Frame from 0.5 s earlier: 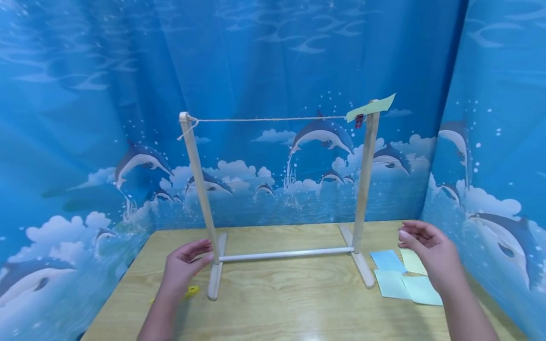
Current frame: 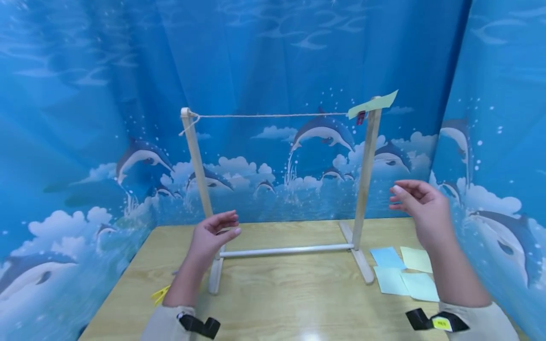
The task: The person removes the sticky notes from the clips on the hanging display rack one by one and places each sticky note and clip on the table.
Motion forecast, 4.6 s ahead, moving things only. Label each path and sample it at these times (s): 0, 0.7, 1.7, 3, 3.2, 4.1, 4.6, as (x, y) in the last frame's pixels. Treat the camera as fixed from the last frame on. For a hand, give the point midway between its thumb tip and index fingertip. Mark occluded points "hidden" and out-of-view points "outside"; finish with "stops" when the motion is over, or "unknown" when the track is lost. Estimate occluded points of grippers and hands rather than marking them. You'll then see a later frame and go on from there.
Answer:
light green sticky note: (374, 104) (374, 104) (371, 105) (375, 127) (373, 129) (370, 132) (366, 134)
left hand: (237, 220) (260, 193) (289, 164) (324, 145) (331, 144) (349, 110) (356, 102)
right hand: (395, 187) (387, 133) (373, 102) (383, 130) (383, 134) (377, 139) (371, 141)

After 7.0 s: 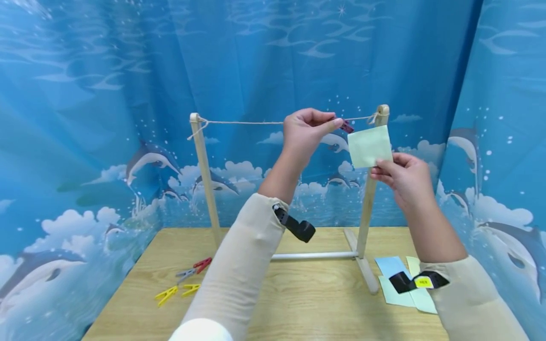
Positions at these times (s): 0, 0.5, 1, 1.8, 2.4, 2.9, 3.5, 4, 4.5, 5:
light green sticky note: (370, 147) (375, 159) (380, 173) (380, 192) (390, 208) (396, 225) (399, 239) (412, 252) (422, 261) (431, 266)
purple clothespin: (344, 126) (332, 140) (317, 161) (284, 186) (263, 203) (248, 216) (237, 236) (218, 251) (200, 262) (185, 269)
left hand: (336, 117) (325, 132) (311, 154) (280, 182) (258, 199) (241, 211) (229, 234) (211, 250) (195, 262) (179, 269)
right hand: (378, 155) (383, 167) (388, 183) (388, 205) (398, 219) (407, 234) (412, 249) (426, 261) (436, 271) (445, 281)

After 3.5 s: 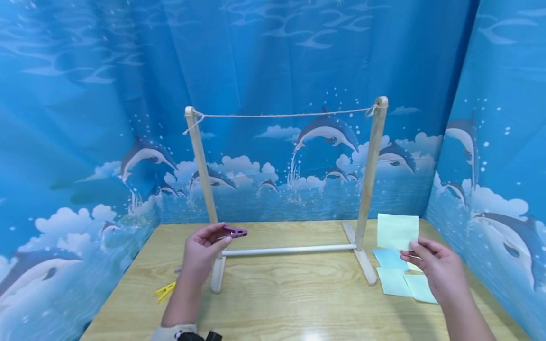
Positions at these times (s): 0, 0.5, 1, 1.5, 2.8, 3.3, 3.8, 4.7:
light green sticky note: (398, 232) (410, 244) (419, 253) (429, 258) (441, 273) (451, 283) (447, 283) hidden
purple clothespin: (235, 232) (217, 247) (198, 259) (184, 266) (160, 276) (158, 282) (163, 282) hidden
left hand: (227, 230) (210, 246) (194, 258) (178, 266) (154, 278) (151, 283) (154, 283) unknown
right hand: (410, 242) (424, 253) (433, 263) (442, 272) (460, 281) (474, 290) (465, 287) unknown

